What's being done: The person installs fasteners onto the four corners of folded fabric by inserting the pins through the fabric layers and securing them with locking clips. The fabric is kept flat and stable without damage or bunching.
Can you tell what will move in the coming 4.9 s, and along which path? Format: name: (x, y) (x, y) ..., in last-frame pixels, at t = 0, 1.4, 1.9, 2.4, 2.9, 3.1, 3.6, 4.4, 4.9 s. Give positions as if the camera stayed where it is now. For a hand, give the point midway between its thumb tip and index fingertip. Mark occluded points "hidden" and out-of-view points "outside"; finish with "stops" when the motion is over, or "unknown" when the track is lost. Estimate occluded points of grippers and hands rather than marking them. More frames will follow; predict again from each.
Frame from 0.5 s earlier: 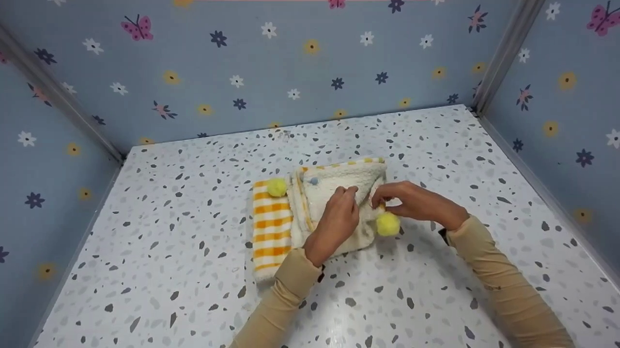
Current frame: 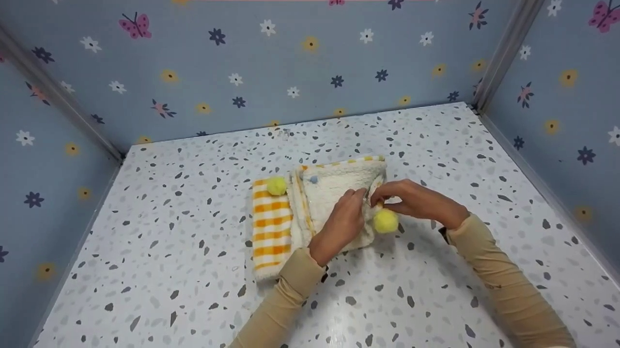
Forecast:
yellow pom-pom fastener: (386, 221) (409, 203) (415, 217) (428, 233) stops
left hand: (356, 193) (395, 208) (403, 219) (404, 226) (366, 196) (348, 186) (295, 170) (296, 175) (310, 175)
right hand: (369, 205) (392, 209) (407, 225) (403, 225) (384, 203) (377, 193) (352, 168) (320, 168) (329, 172)

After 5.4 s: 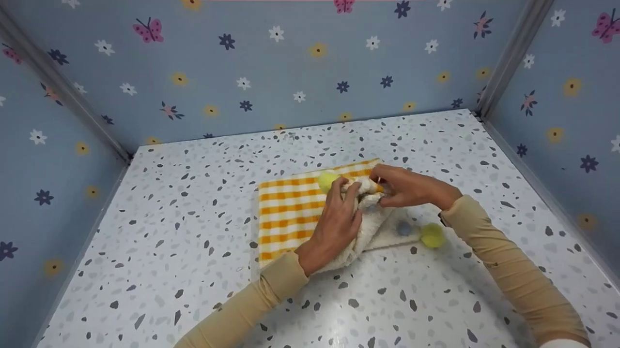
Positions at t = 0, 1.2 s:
yellow pom-pom fastener: (327, 181) (394, 227)
left hand: (354, 191) (399, 258)
right hand: (368, 190) (395, 226)

